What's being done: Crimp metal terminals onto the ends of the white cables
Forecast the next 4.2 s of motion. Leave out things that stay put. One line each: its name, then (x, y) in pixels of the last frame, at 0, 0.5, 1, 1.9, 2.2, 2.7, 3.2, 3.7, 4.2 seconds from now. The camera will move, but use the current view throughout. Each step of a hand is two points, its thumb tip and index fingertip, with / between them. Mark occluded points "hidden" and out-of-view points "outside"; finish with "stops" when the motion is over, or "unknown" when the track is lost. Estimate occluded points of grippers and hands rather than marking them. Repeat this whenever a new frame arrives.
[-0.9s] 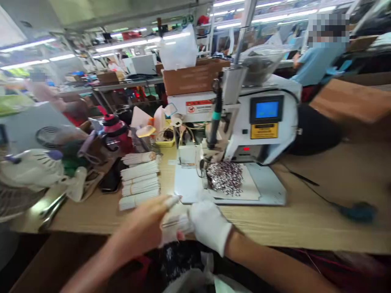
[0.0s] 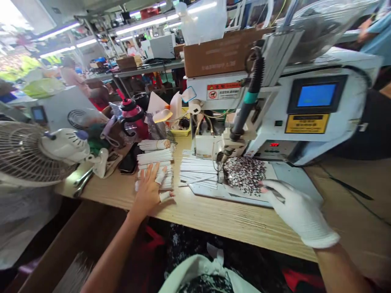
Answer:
loose bunch of white cables: (199, 170) (199, 170) (196, 169) (199, 174) (199, 176) (203, 181) stops
banded bundle of white cables: (154, 186) (149, 175) (149, 188) stops
blue anti-static wrist strap: outside outside outside outside outside outside (372, 235) (359, 240) (345, 263)
left hand: (173, 189)/(169, 167) (155, 182)/(158, 168) (204, 182)/(211, 171) (196, 172)/(199, 163) (196, 178)/(198, 176) (330, 261)/(333, 264) outside outside outside
right hand: (263, 187)/(256, 182) (263, 188)/(255, 184) (237, 165)/(231, 163) (236, 169)/(229, 167) (303, 180)/(291, 175) outside outside (329, 250)/(316, 217) unknown

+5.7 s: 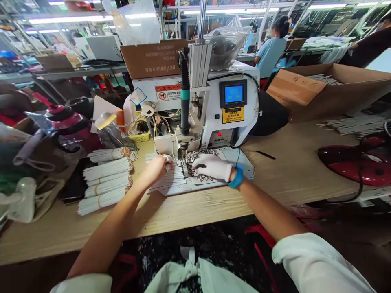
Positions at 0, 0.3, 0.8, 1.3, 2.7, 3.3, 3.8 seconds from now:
left hand: (167, 167)/(169, 169) (160, 174)/(169, 174) (166, 173)/(170, 175) (180, 170)/(174, 173) unknown
right hand: (198, 166)/(195, 166) (200, 159)/(197, 161) (198, 167)/(194, 167) (192, 155)/(191, 157) (185, 166)/(184, 162) stops

